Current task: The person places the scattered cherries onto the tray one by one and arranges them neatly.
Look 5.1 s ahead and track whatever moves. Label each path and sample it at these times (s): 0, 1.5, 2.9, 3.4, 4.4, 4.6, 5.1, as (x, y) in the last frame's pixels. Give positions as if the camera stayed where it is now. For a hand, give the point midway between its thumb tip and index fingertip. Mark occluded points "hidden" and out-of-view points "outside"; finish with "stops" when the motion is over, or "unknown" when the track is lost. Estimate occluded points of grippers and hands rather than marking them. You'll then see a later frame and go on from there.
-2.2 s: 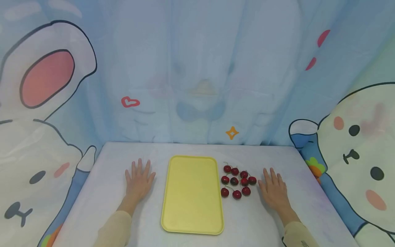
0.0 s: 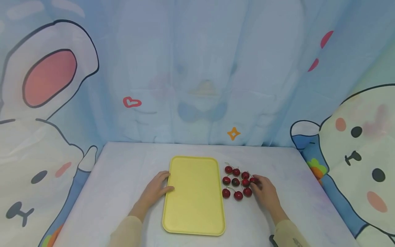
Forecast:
red cherry: (254, 181) (185, 169) stops
red cherry: (248, 192) (248, 192) (248, 192) (248, 192) (247, 190) (245, 185) (224, 171)
right hand: (263, 177) (194, 166) (244, 173) (262, 182) (255, 186) (253, 182) (232, 168)

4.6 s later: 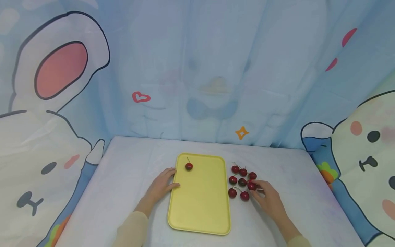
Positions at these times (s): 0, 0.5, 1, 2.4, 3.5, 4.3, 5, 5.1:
red cherry: (252, 186) (230, 170) (209, 169) (200, 166) stops
red cherry: (245, 196) (245, 196) (245, 196) (245, 196) (245, 196) (245, 196) (234, 177) (229, 174)
right hand: (260, 183) (239, 168) (219, 165) (216, 163) (257, 188) (252, 192) (243, 174) (239, 171)

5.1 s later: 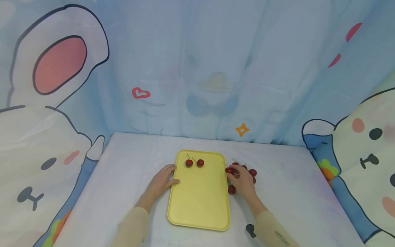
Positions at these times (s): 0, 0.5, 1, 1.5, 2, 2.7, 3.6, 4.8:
red cherry: (229, 171) (219, 162) (215, 162) stops
right hand: (239, 168) (228, 159) (224, 159) (223, 160) (223, 160) (240, 162) (264, 179) (260, 173)

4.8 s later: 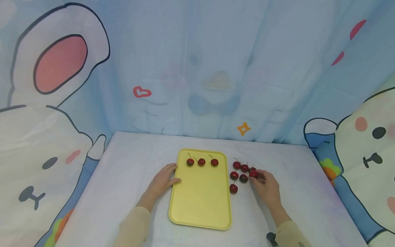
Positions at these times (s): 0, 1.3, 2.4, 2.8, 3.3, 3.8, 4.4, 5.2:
red cherry: (254, 174) (188, 175) stops
red cherry: (233, 189) (233, 189) (233, 189) (233, 189) (233, 189) (233, 189) (234, 188) (226, 178)
right hand: (262, 173) (198, 173) (204, 173) (231, 178) (248, 185) (245, 185) (244, 185) (235, 176)

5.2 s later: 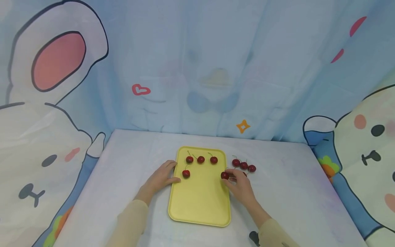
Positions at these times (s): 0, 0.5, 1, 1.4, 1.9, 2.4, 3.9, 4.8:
red cherry: (225, 176) (209, 174) (200, 173) stops
right hand: (234, 174) (219, 172) (210, 171) (210, 171) (210, 171) (211, 172) (255, 177) (252, 172)

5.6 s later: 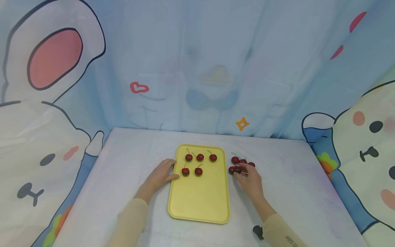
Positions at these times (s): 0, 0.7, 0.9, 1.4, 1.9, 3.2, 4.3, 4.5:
dark red cherry: (238, 169) (217, 173) (214, 173) stops
right hand: (247, 167) (227, 171) (225, 172) (223, 171) (224, 170) (263, 170) (261, 161) (263, 161)

